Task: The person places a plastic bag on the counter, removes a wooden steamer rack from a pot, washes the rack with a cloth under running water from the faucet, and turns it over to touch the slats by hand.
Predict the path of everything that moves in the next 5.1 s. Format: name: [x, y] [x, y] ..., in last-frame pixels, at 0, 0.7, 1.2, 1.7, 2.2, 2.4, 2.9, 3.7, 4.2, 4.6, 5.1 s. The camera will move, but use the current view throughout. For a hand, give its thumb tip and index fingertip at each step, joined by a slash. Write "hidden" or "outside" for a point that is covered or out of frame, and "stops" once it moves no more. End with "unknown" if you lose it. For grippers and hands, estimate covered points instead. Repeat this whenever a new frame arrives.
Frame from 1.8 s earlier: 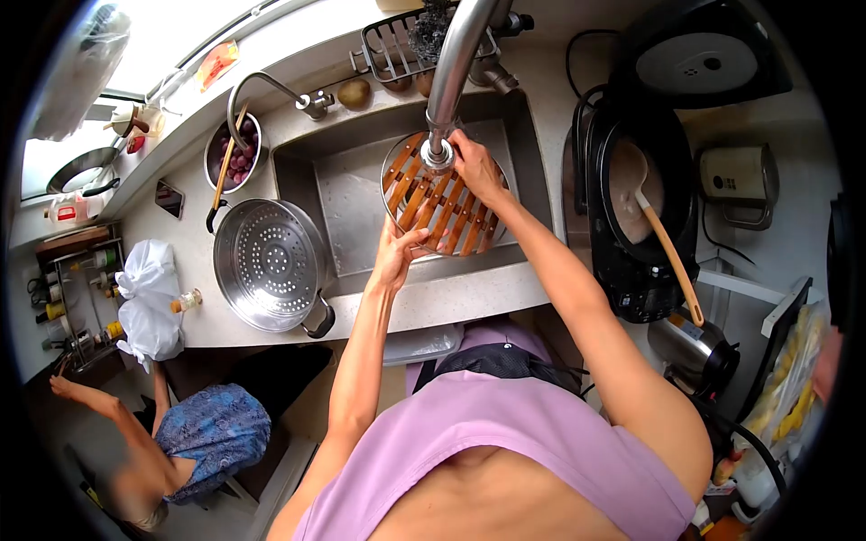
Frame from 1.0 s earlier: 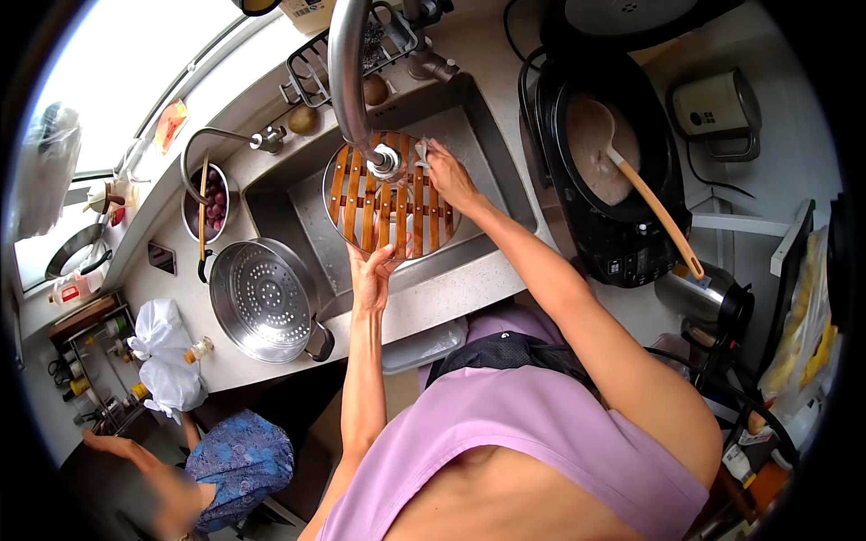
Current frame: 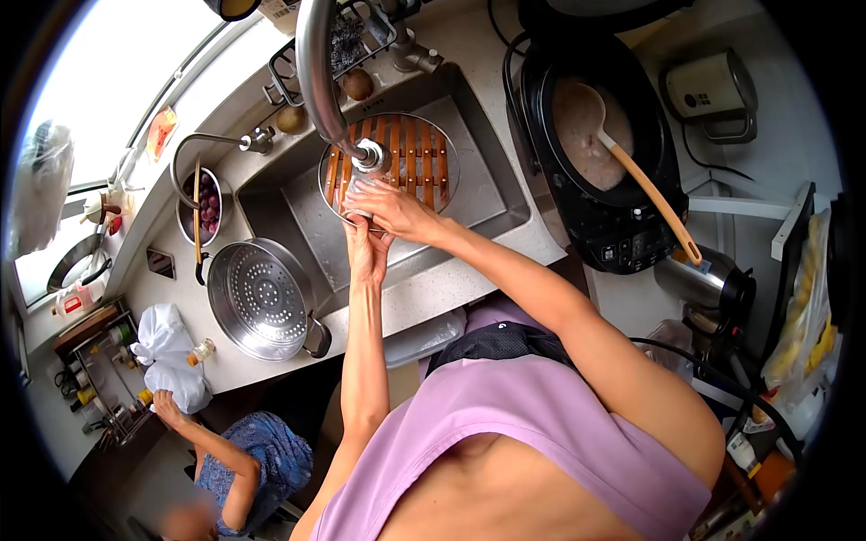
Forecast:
round slatted wooden steamer rack: [388, 169] [376, 183] [384, 186] [380, 189] [396, 181] [371, 187] [374, 195] [351, 197] [352, 209] [365, 207] [367, 190]
small grey cloth: [359, 193] [425, 176] [390, 227] [400, 188] [380, 184] [372, 182] [350, 178] [407, 198] [404, 184] [360, 159] [343, 211]
left hand: [353, 215]/[351, 196] [343, 224]/[342, 203] [337, 223]/[344, 199] [363, 210]/[353, 190] [395, 236]/[354, 225] [348, 235]/[346, 220] [374, 234]/[356, 209] [352, 229]/[337, 210] [353, 244]/[336, 220] [358, 243]/[342, 220] [330, 233]/[344, 214]
right hand: [378, 211]/[350, 198] [431, 200]/[404, 179] [407, 233]/[375, 215] [409, 212]/[387, 196] [451, 170]/[440, 173] [432, 179]/[425, 184] [372, 186]/[349, 174] [409, 203]/[383, 196] [416, 196]/[390, 190] [382, 172]/[352, 161] [363, 235]/[334, 228]

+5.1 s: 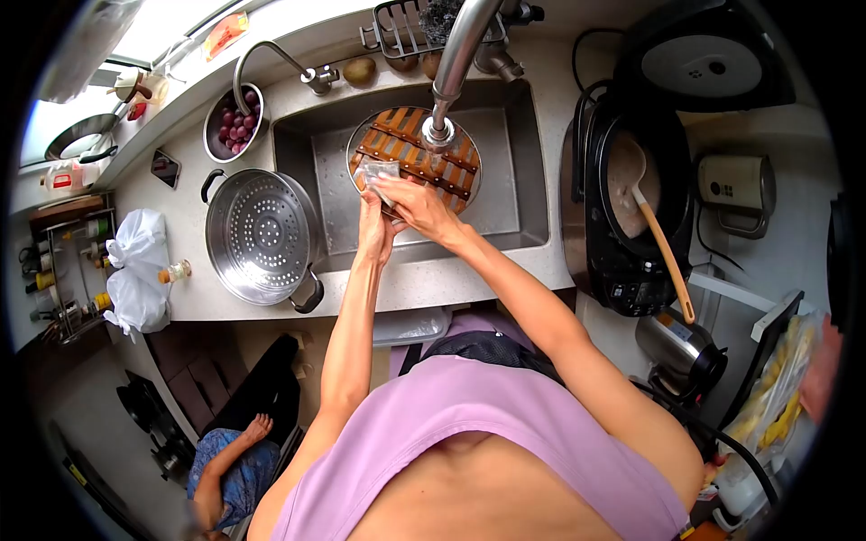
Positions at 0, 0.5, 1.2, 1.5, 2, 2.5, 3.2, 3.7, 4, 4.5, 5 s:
round slatted wooden steamer rack: [414, 164] [384, 167] [372, 204] [356, 195] [333, 191] [370, 226] [397, 223] [405, 208] [389, 196] [353, 224] [380, 303]
small grey cloth: [379, 176] [486, 127] [489, 177] [485, 159] [488, 125] [491, 72] [407, 29] stops
left hand: [365, 191]/[380, 179] [374, 191]/[359, 170] [364, 211]/[339, 189] [364, 232]/[334, 207] [347, 231]/[308, 209] [363, 241]/[342, 228] [380, 240]/[361, 229] [379, 215]/[362, 198] [358, 239]/[336, 218] [342, 292]/[308, 272] [325, 325]/[329, 324]
right hand: [397, 204]/[373, 186] [497, 131]/[511, 107] [490, 152]/[486, 159] [487, 145]/[478, 153] [498, 89]/[488, 119] [488, 56]/[485, 28] [448, 201]/[445, 214] [456, 195]/[449, 205] [457, 206]/[459, 215] [423, 230]/[422, 231] [406, 194]/[372, 199]

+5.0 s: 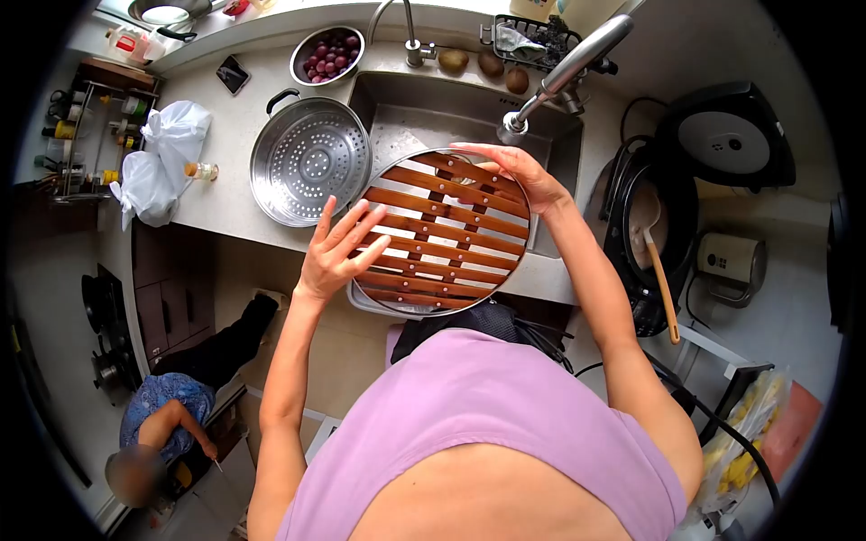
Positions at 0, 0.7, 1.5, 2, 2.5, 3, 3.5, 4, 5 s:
round slatted wooden steamer rack: [437, 233] [445, 225] [432, 215] [430, 203] [431, 203] [435, 214] [438, 219] stops
left hand: [371, 241]/[383, 236] [364, 200]/[376, 172] [349, 175]/[353, 144] [350, 199]/[351, 176] [351, 196]/[351, 174] [360, 201]/[362, 178] [371, 203]/[370, 182] [365, 201]/[367, 181] [375, 199]/[374, 179]
right hand: [497, 147]/[458, 148] [491, 155]/[474, 144] [483, 149]/[480, 150] [488, 141]/[487, 147] [492, 141]/[480, 134] [489, 146]/[499, 158] [481, 140]/[484, 155] [493, 164]/[491, 160] [482, 160]/[482, 168]

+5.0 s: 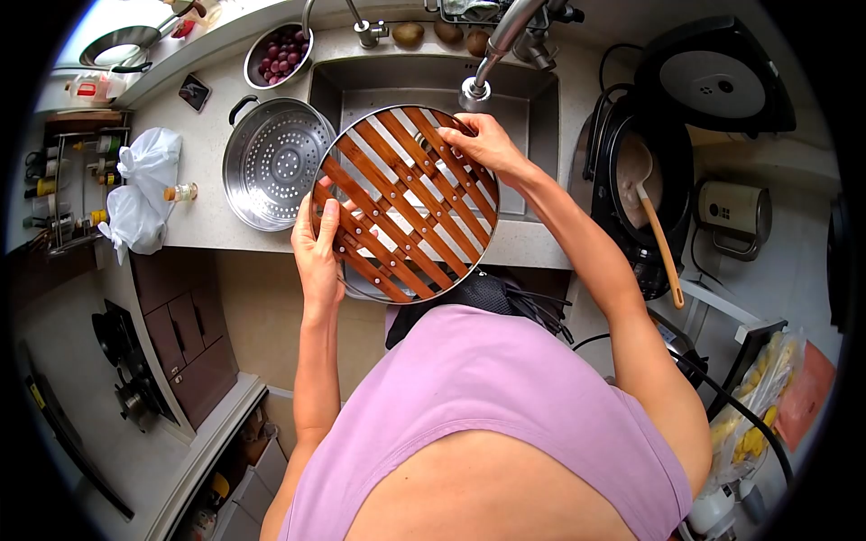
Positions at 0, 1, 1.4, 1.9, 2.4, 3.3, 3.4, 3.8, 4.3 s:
round slatted wooden steamer rack: [405, 204] [404, 205] [401, 204] [401, 204] [400, 203] [384, 194] [379, 190] [370, 171] [377, 165]
left hand: [328, 200]/[328, 178] [332, 207]/[329, 185] [329, 207]/[325, 185] [316, 204]/[318, 184] [319, 203]/[320, 184] [303, 202]/[304, 184] [298, 201]/[299, 184] [301, 186]/[305, 173] [305, 181]/[319, 168]
right hand: [442, 135]/[446, 142] [442, 139]/[445, 144] [442, 139]/[442, 144] [463, 165]/[447, 136] [451, 163]/[448, 146] [513, 117]/[508, 123] [508, 114]/[509, 119] [540, 43]/[553, 61] [433, 154]/[424, 147]

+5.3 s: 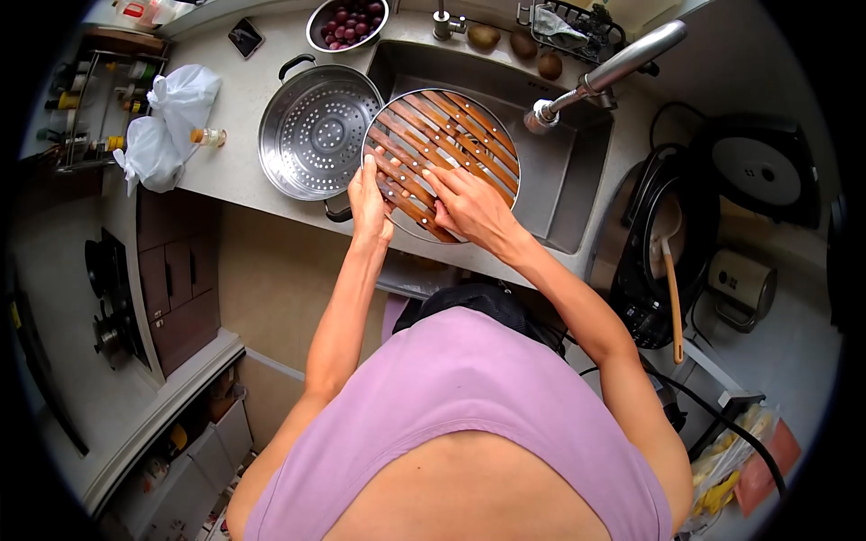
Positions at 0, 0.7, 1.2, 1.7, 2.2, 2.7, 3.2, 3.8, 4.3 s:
right hand: [439, 202]/[430, 172] [443, 205]/[433, 175] [431, 191]/[416, 162] [432, 184]/[418, 156] [440, 204]/[416, 178] [417, 217]/[397, 186] [421, 220]/[401, 186] [448, 236]/[420, 210] [456, 242]/[434, 214]

